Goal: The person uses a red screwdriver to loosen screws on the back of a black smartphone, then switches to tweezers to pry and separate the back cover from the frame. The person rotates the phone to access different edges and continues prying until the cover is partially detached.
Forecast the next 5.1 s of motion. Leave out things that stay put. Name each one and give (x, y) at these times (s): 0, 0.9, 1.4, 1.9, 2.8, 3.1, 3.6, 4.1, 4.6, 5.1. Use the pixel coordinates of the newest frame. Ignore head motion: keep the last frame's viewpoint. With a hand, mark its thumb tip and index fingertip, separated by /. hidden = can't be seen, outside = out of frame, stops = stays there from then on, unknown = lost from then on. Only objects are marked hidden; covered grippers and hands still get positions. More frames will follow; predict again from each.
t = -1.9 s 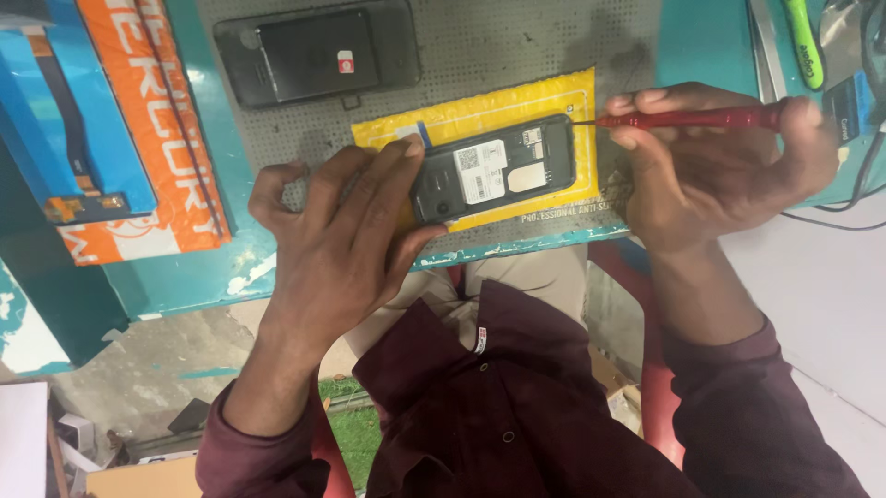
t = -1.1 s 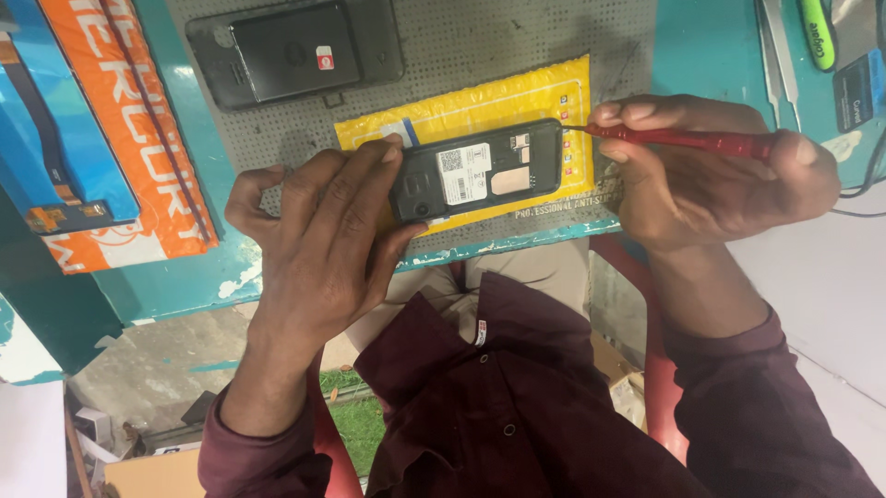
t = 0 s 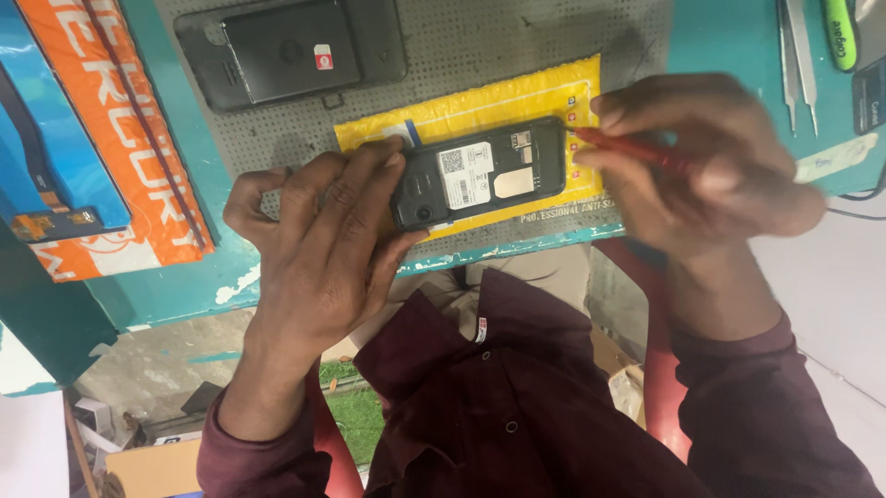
red screwdriver: (640, 149) (634, 134) (622, 130) (623, 115) (611, 102) (621, 92) (605, 87) (614, 66) (616, 63) (611, 51)
black keypad phone: (479, 173) (481, 170) (478, 166) (477, 163) (475, 163) (474, 163) (475, 162) (475, 162) (476, 163) (546, 184)
left hand: (428, 235)/(389, 162) (424, 230)/(400, 169) (415, 225)/(397, 165) (412, 211)/(397, 155) (413, 204)/(396, 149) (418, 200)/(395, 146) (419, 200)/(396, 147) (414, 199)/(394, 145) (417, 200)/(394, 145) (539, 119)/(534, 76)
right hand: (579, 153)/(710, 149) (581, 128)/(707, 114) (577, 147)/(665, 120) (578, 110)/(680, 88) (581, 125)/(665, 103) (581, 103)/(679, 84) (578, 94)/(665, 57) (584, 78)/(689, 37) (575, 92)/(690, 52) (578, 63)/outside

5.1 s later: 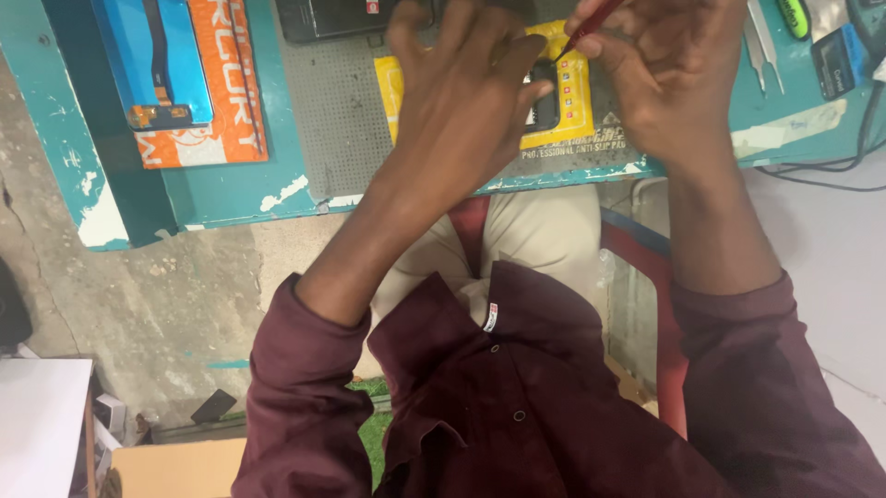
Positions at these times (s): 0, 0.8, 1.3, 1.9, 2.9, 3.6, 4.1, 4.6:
red screwdriver: (598, 17) (616, 21) (667, 0) (656, 30) (694, 56) (689, 68) (690, 55) (685, 60)
black keypad phone: (540, 105) (487, 100) stops
left hand: (544, 90)/(538, 49) (571, 64)/(550, 51) (550, 48)/(548, 32) (333, 85)/(344, 91) (396, 130)/(380, 87) (365, 134)/(372, 125) (383, 29)/(381, 32) (380, 54)/(395, 21)
right hand: (574, 36)/outside (596, 38)/outside (661, 6)/outside (612, 61)/(710, 4) (667, 68)/(700, 47) (654, 79)/(696, 54) (646, 73)/(715, 33) (630, 85)/(782, 17)

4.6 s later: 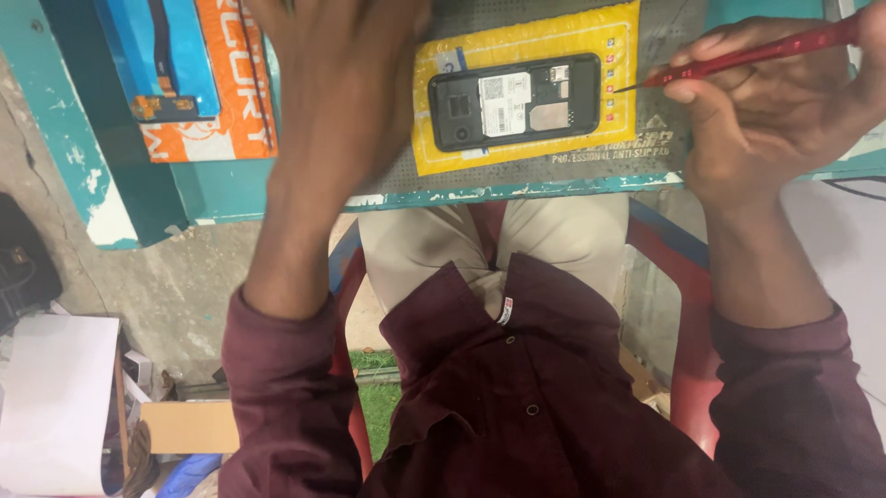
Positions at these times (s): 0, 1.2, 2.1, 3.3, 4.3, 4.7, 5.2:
red screwdriver: (748, 57) (677, 125) (603, 111) (616, 96) (603, 117) (615, 113) (622, 108)
left hand: (402, 39)/(420, 3) (469, 179)/(432, 82) (473, 145)/(455, 78) (475, 137)/(457, 67) (463, 156)/(446, 78) (462, 165)/(439, 81) (465, 163)/(440, 81)
right hand: (678, 78)/(877, 17) (635, 123)/(742, 104) (610, 121)/(628, 104) (618, 92)/(651, 60) (603, 127)/(632, 105) (600, 134)/(641, 96) (600, 120)/(656, 78)

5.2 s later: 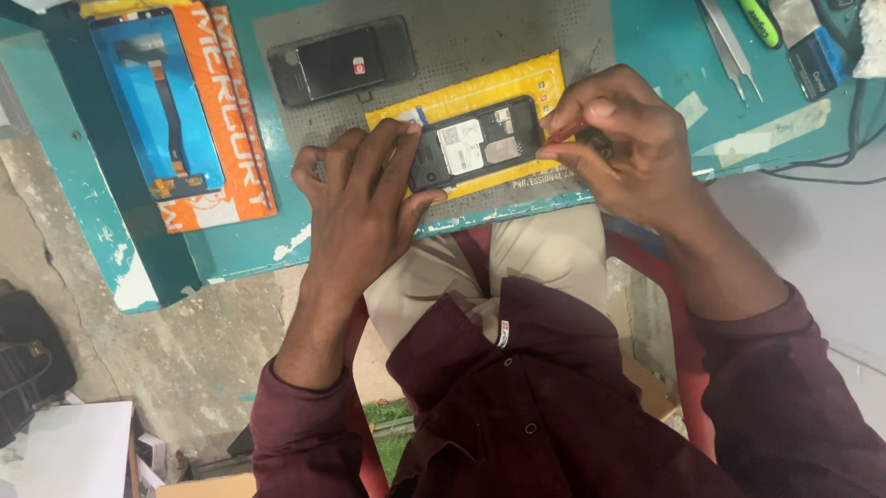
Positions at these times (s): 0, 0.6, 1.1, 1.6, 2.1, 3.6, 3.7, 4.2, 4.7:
red screwdriver: (566, 131) (568, 136) (576, 125) (576, 123) (586, 118) (677, 41) (677, 40) (680, 42) (639, 38)
left hand: (445, 199)/(412, 132) (446, 196)/(412, 130) (448, 194)/(411, 127) (479, 206)/(439, 144) (545, 149)/(540, 127) (407, 82)/(410, 78) (404, 81)/(405, 75) (379, 60)/(391, 48) (383, 136)/(367, 101)
right hand: (553, 145)/(583, 103) (563, 160)/(584, 118) (562, 142)/(610, 92) (566, 143)/(617, 85) (561, 134)/(622, 81) (628, 54)/outside (628, 57)/outside (633, 72)/(748, 8) (623, 86)/(722, 0)

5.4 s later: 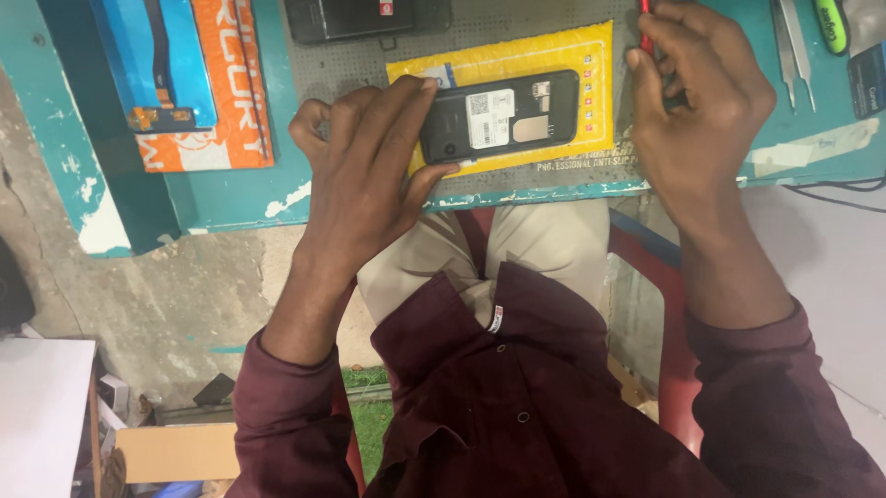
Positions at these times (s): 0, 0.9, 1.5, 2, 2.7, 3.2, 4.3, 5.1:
red screwdriver: (647, 25) (618, 55) stops
black keypad phone: (498, 118) (515, 123) (500, 70) (509, 83) (510, 80) (515, 82) (526, 93) (531, 93)
left hand: (458, 175)/(425, 85) (497, 180)/(449, 80) (524, 126)/(430, 3) (523, 114)/(437, 8) (528, 95)/(440, 13) (536, 103)/(453, 15) (535, 112)/(471, 33) (558, 133)/(480, 47)
right hand: (641, 63)/(646, 29) (540, 170)/(614, 66) (532, 151)/(541, 95) (576, 152)/(556, 114) (572, 138)/(567, 93) (582, 136)/(579, 104) (570, 140)/(585, 133) (566, 136)/(588, 141)

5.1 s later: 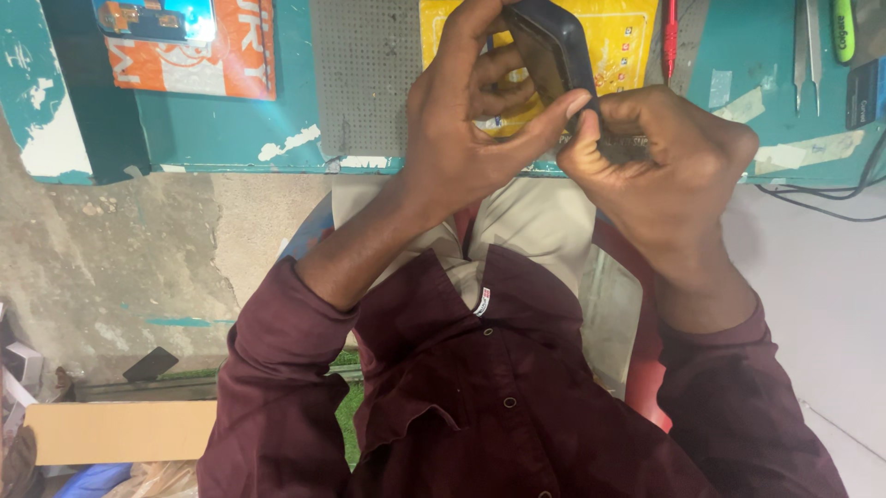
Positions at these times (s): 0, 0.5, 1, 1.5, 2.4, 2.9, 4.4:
black keypad phone: (555, 62) (556, 65) (557, 70) (543, 84) (552, 63) (568, 60) (572, 45)
left hand: (574, 109)/(512, 4) (577, 115)/(515, 8) (574, 125)/(519, 17) (558, 137)/(510, 20) (560, 106)/outside (522, 58)/outside (510, 20)/outside
right hand: (585, 112)/(606, 120) (585, 113)/(602, 118) (581, 119)/(596, 122) (560, 130)/(588, 120) (587, 120)/(608, 115) (628, 88)/(617, 54) (645, 99)/(636, 64)

